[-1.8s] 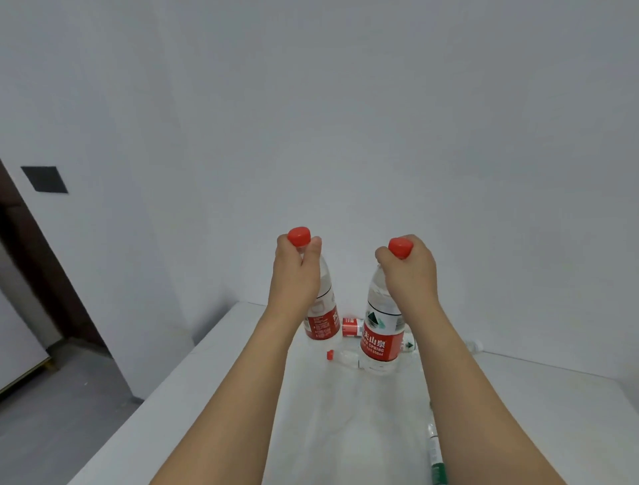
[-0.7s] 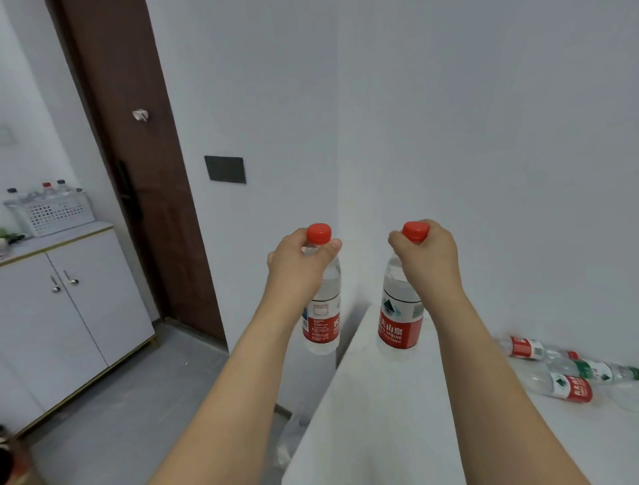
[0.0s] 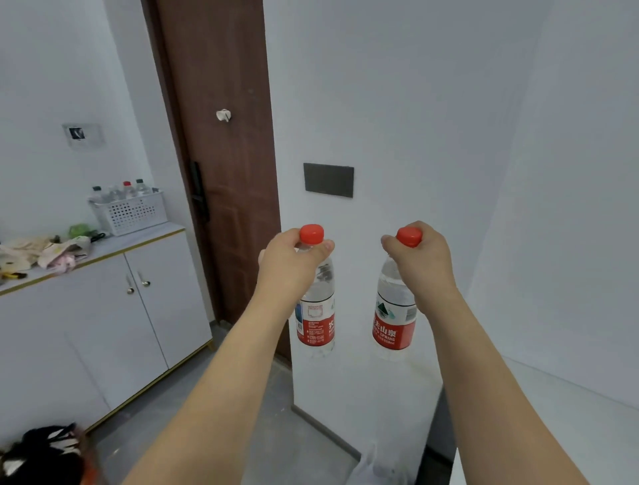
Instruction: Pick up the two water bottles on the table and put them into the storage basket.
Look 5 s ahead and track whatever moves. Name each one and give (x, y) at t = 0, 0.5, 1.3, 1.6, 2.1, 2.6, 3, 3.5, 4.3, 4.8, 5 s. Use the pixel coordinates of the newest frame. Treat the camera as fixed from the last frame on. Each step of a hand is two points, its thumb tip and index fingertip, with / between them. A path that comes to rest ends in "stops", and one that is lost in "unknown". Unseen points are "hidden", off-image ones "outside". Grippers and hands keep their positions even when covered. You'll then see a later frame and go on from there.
red-capped water bottle with red label: (315, 297) (248, 229) (134, 189) (140, 173) (114, 159) (100, 152) (121, 173) (134, 190) (134, 190) (115, 174) (115, 174)
red-capped water bottle with red label: (396, 298) (301, 236) (177, 199) (176, 184) (143, 169) (129, 161) (143, 183) (147, 192) (146, 191) (135, 182) (129, 179)
left hand: (329, 235)/(317, 231) (266, 204)/(262, 209) (162, 179)/(157, 180) (156, 167)/(151, 165) (120, 150)/(116, 151) (102, 145)/(98, 145) (126, 173)/(121, 169) (139, 194)/(136, 188) (141, 196)/(131, 190) (148, 173)/(145, 165) (166, 172)/(164, 162)
right hand: (384, 238)/(397, 244) (303, 208)/(310, 211) (188, 179)/(193, 183) (179, 168)/(184, 171) (144, 155)/(149, 157) (129, 149)/(134, 151) (136, 173)/(141, 175) (139, 183)/(146, 184) (144, 187)/(146, 184) (162, 171)/(170, 162) (178, 172)/(187, 162)

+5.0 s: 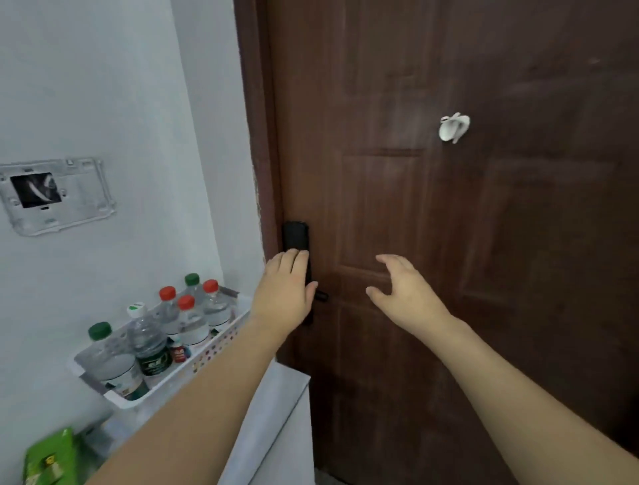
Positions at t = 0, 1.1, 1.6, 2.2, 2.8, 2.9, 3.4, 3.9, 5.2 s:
left hand: (314, 281)/(302, 251) outside unknown
right hand: (368, 286)/(377, 253) outside unknown

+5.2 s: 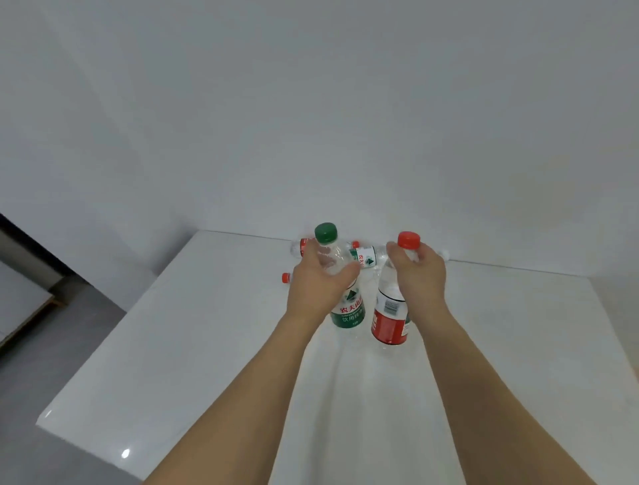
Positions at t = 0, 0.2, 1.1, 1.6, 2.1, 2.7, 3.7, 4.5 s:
green-capped water bottle with green label: (341, 280) (282, 250) outside outside outside outside outside outside
red-capped water bottle with red label: (395, 295) (332, 263) outside outside outside outside outside outside
left hand: (359, 264)/(335, 249) (294, 223)/(264, 212) outside outside outside outside outside outside
right hand: (391, 242)/(390, 250) (327, 195)/(333, 203) outside outside outside outside outside outside

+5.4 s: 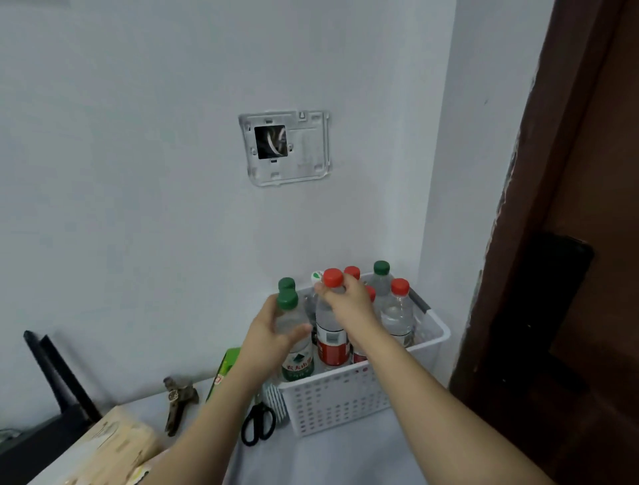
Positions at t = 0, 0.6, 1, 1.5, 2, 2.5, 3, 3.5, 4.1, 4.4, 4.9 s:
red-capped water bottle with red label: (332, 321) (330, 337) (328, 338) (329, 337) (324, 339) (324, 339) (324, 339) hidden hidden hidden hidden
left hand: (311, 326)/(297, 302) (309, 342)/(286, 314) (310, 342)/(286, 311) (311, 344)/(288, 314) (307, 321)/(289, 289) (462, 366)/(454, 296) unknown
right hand: (314, 282)/(321, 280) (314, 307)/(317, 300) (313, 309)/(316, 301) (318, 311)/(319, 290) (379, 315)/(390, 277) outside unknown

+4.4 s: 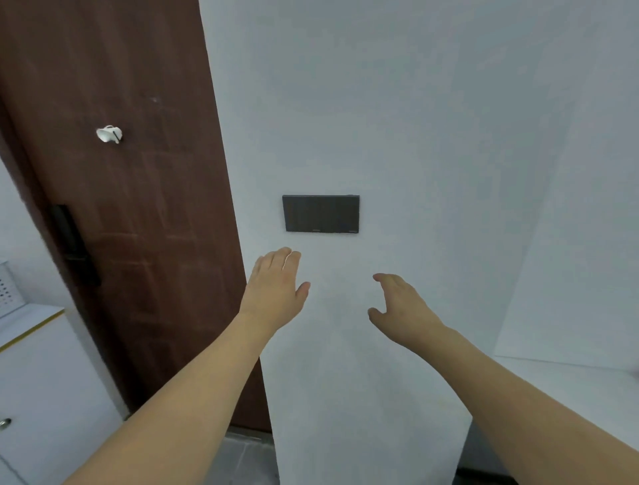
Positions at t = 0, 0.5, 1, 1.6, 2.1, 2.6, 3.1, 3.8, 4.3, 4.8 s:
left hand: (308, 280)/(296, 251) (450, 312)/(429, 279) (609, 334)/(579, 298) outside outside outside outside outside outside outside
right hand: (372, 306)/(377, 273) (532, 342)/(520, 302) outside outside outside outside outside outside outside outside

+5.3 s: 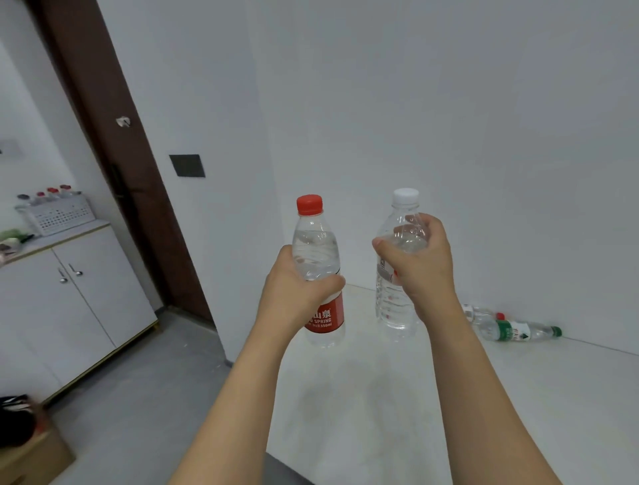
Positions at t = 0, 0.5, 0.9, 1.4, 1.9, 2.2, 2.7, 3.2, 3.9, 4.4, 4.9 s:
red-capped water bottle with red label: (318, 272) (211, 277) (168, 254) (121, 236) (55, 209) (56, 209) (27, 192) (4, 182) (12, 190) (30, 207) (37, 216)
clear white-capped water bottle: (400, 266) (266, 267) (206, 236) (152, 221) (79, 201) (74, 197) (66, 184) (43, 172) (44, 178) (47, 191) (50, 203)
left hand: (341, 280)/(317, 255) (209, 281)/(187, 258) (163, 251)/(150, 234) (115, 227)/(103, 216) (43, 202)/(34, 192) (45, 199)/(32, 191) (25, 181)/(9, 176) (5, 173)/outside (17, 178)/(3, 177) (33, 196)/(23, 193) (37, 201)/(29, 203)
right hand: (376, 241)/(406, 215) (238, 246)/(274, 221) (181, 218)/(211, 198) (130, 207)/(157, 193) (61, 187)/(84, 175) (58, 185)/(78, 175) (52, 173)/(68, 165) (29, 163)/(47, 157) (33, 170)/(45, 166) (35, 188)/(44, 181) (40, 198)/(45, 198)

